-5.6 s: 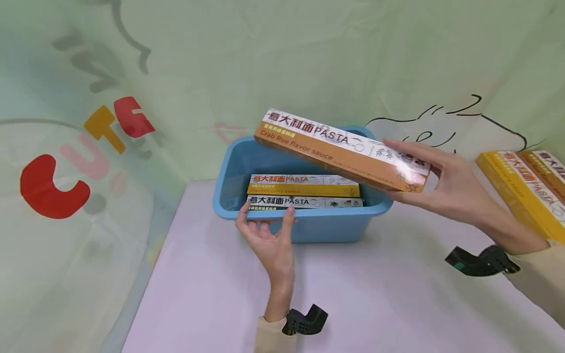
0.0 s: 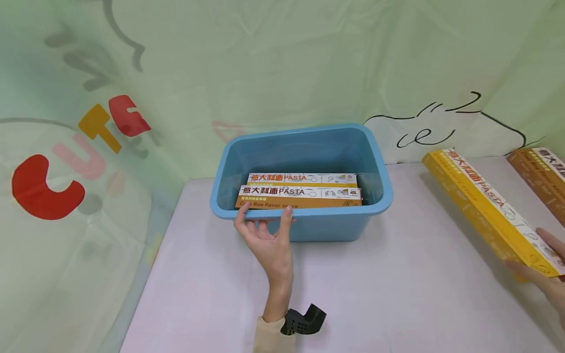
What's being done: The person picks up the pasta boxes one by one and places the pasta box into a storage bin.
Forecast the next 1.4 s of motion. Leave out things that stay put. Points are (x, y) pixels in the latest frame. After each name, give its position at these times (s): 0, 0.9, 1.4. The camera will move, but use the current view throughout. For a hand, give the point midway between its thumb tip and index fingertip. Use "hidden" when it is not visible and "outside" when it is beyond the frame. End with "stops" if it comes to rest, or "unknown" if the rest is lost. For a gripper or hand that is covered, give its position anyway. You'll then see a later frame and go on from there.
yellow chicken curry pasta box: hidden (372, 159) (325, 167)

